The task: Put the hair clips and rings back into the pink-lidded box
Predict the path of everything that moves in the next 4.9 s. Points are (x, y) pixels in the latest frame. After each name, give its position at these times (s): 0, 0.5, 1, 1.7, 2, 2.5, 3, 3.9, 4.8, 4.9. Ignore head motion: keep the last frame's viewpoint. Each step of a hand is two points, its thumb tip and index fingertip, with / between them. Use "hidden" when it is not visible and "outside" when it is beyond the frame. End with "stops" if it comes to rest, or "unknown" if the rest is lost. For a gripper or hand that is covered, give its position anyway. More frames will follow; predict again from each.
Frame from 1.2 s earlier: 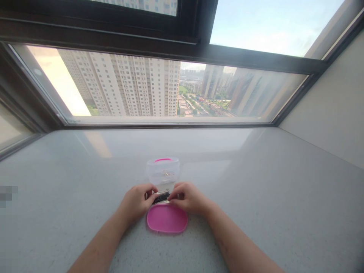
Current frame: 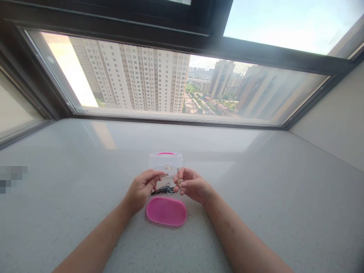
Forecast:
gold hair clip: (158, 178) (161, 177) (163, 178) (162, 178) (165, 177) stops
left hand: (159, 178)/(164, 174) (164, 181)/(163, 182) (168, 185)/(164, 183) (169, 184)/(167, 185) (168, 182)/(169, 184) (167, 182)/(167, 186) (169, 182)/(168, 186) (166, 179)/(164, 184) (168, 181)/(168, 184) (168, 183)/(168, 184)
right hand: (181, 187)/(181, 179) (176, 193)/(173, 185) (172, 193)/(174, 190) (172, 190)/(170, 192) (173, 185)/(169, 186) (174, 189)/(168, 185) (173, 190)/(168, 186) (172, 192)/(167, 186) (171, 188)/(166, 186) (171, 189)/(167, 187)

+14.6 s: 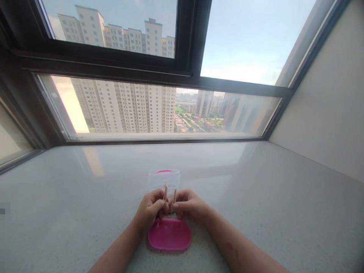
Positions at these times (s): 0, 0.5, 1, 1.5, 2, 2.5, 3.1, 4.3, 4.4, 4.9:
right hand: (174, 208)/(170, 207) (174, 212)/(171, 206) (174, 213)/(172, 206) (174, 212)/(171, 207) (174, 208)/(170, 205) (173, 209)/(169, 206) (174, 211)/(170, 207) (175, 216)/(174, 208) (175, 216)/(175, 208) (174, 212)/(173, 208)

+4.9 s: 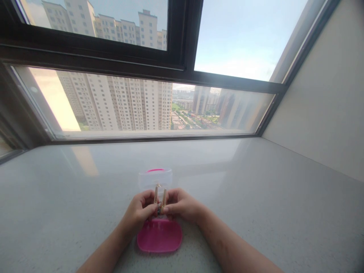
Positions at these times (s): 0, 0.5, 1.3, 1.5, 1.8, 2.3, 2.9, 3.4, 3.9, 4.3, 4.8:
left hand: (162, 206)/(160, 206) (161, 203)/(160, 204) (160, 203)/(160, 202) (160, 203)/(160, 201) (159, 201)/(159, 199) (159, 201)/(160, 198) (160, 204)/(160, 202) (160, 205)/(160, 203) (158, 206)/(159, 204) (161, 208)/(161, 206) (158, 209)/(158, 207)
right hand: (164, 213)/(164, 209) (163, 211)/(162, 207) (164, 205)/(161, 202) (164, 205)/(161, 202) (164, 206)/(162, 203) (165, 207)/(163, 203) (164, 206)/(162, 202) (164, 206)/(163, 202) (164, 207)/(163, 203) stops

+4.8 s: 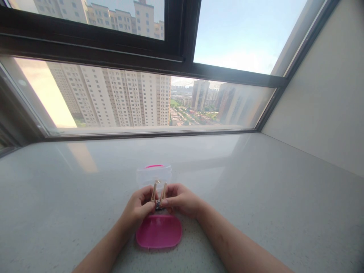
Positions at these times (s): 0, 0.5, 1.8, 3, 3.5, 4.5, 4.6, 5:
left hand: (157, 206)/(157, 203) (154, 208)/(157, 198) (158, 199)/(163, 190) (153, 192)/(155, 194) (152, 199)/(156, 194) (159, 195)/(155, 195) (159, 195)/(154, 197) (157, 191)/(154, 196)
right hand: (163, 205)/(161, 201) (164, 207)/(163, 203) (164, 206)/(164, 201) (163, 197)/(159, 198) (165, 204)/(160, 202) stops

